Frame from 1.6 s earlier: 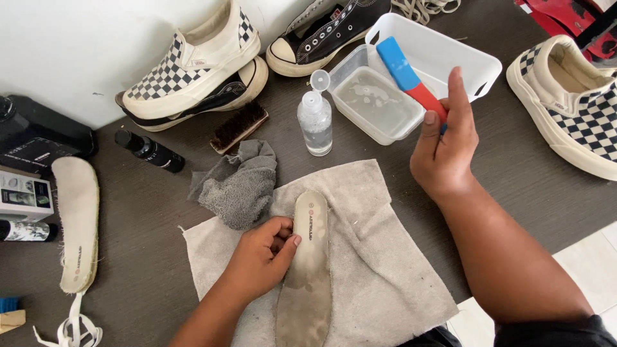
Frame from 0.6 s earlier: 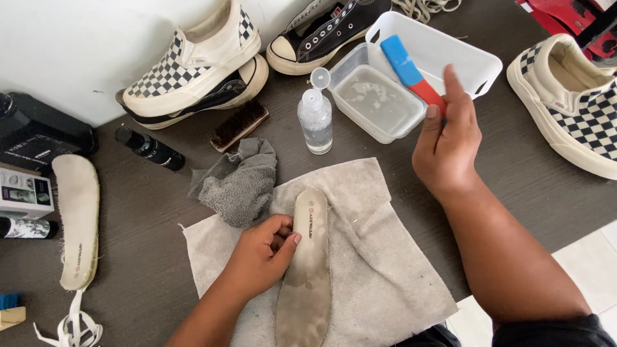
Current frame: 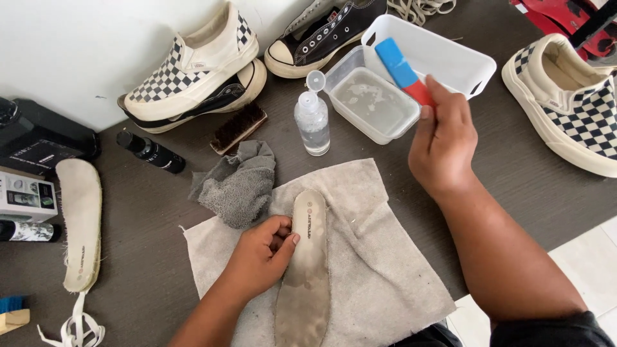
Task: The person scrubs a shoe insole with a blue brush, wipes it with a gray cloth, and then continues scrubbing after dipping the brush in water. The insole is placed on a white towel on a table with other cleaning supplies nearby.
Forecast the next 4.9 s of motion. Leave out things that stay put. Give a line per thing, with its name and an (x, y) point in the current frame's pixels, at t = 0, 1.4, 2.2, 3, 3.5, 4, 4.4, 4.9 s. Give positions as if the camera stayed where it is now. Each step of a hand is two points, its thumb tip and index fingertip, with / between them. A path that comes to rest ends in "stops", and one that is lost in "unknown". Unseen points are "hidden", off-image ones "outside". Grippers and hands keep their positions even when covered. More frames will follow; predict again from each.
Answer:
blue brush with red handle: (407, 80) (370, 153) (317, 262) (323, 210) (319, 255) (322, 226) (319, 267) (327, 202)
stained beige insole: (306, 270) (294, 280) (291, 290) (297, 283) (296, 288) (298, 285) (296, 286) (299, 282)
right hand: (428, 110)/(431, 83) (401, 148)/(391, 150) (299, 224)/(314, 226) (306, 194)/(324, 198) (299, 222)/(316, 224) (306, 200)/(325, 206) (295, 231)/(314, 236) (308, 184)/(327, 190)

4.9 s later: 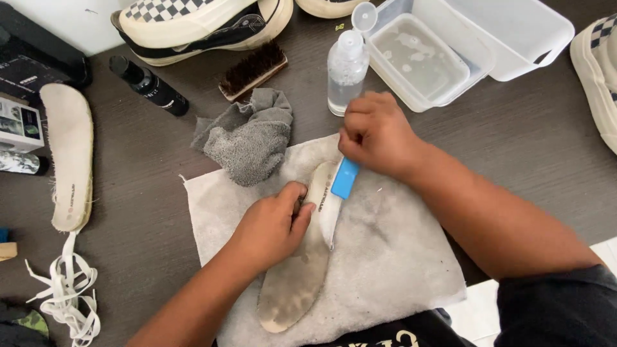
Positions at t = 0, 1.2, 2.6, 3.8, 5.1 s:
blue brush with red handle: (348, 170) (336, 218) (344, 177) (343, 195) (344, 179)
right hand: (329, 146)/(349, 156) (316, 187)/(336, 193) (329, 154)/(351, 163) (323, 162)/(349, 168) (326, 156)/(338, 167)

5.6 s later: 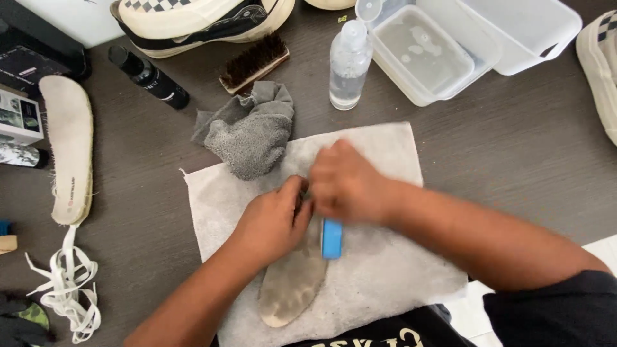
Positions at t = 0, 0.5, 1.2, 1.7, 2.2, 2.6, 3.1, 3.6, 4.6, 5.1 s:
blue brush with red handle: (333, 228) (348, 171) (339, 194) (340, 190) (331, 236) (339, 200) (335, 221) (347, 179) (341, 197) (373, 155)
right hand: (314, 186)/(331, 196) (333, 143)/(354, 155) (330, 161)/(348, 169) (329, 164)/(346, 172) (319, 187)/(339, 194) (325, 174)/(345, 177) (325, 174)/(341, 185) (333, 156)/(348, 165) (325, 167)/(347, 173) (361, 111)/(366, 141)

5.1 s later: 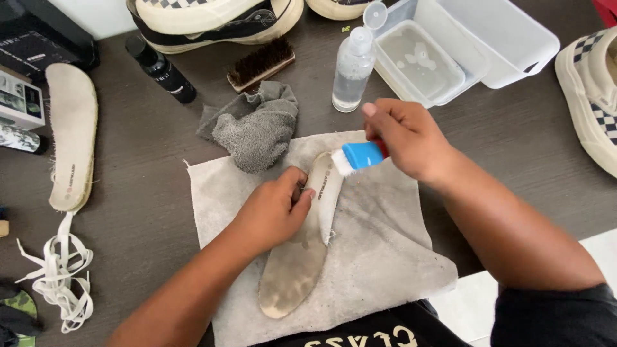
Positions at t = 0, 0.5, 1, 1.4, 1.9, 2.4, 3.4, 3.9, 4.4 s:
blue brush with red handle: (374, 152) (387, 148) (355, 164) (337, 172) (335, 229) (330, 197) (333, 246) (342, 186) (342, 216)
stained beige insole: (305, 238) (322, 240) (324, 245) (323, 246) (320, 252) stops
left hand: (309, 194)/(302, 185) (311, 191)/(313, 192) (305, 175)/(308, 173) (311, 165)/(316, 165) (311, 173)/(313, 170) stops
right hand: (365, 110)/(368, 139) (369, 157)/(377, 140) (353, 171)/(348, 149) (343, 181)/(335, 163) (339, 225)/(348, 213) (338, 212)/(338, 193) (341, 239)/(344, 225) (348, 204)/(355, 190) (348, 226)/(350, 206)

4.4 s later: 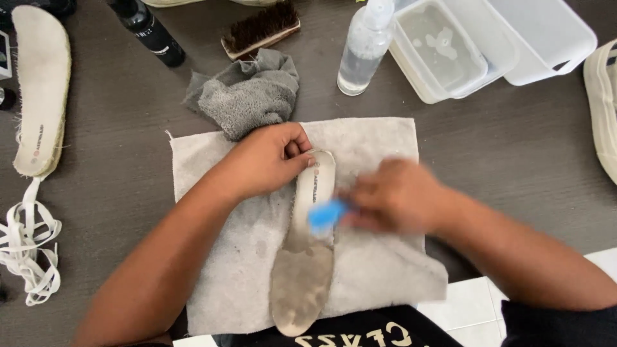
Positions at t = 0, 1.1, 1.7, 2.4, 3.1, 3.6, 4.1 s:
blue brush with red handle: (335, 210) (321, 213) (332, 214) (324, 238) (334, 193) (332, 241) (328, 225)
right hand: (341, 223)/(346, 200) (328, 229)/(336, 209) (317, 199)/(340, 186) (301, 209)/(316, 204) (317, 178)/(323, 178) (308, 210)/(322, 207) (316, 187)/(324, 189)

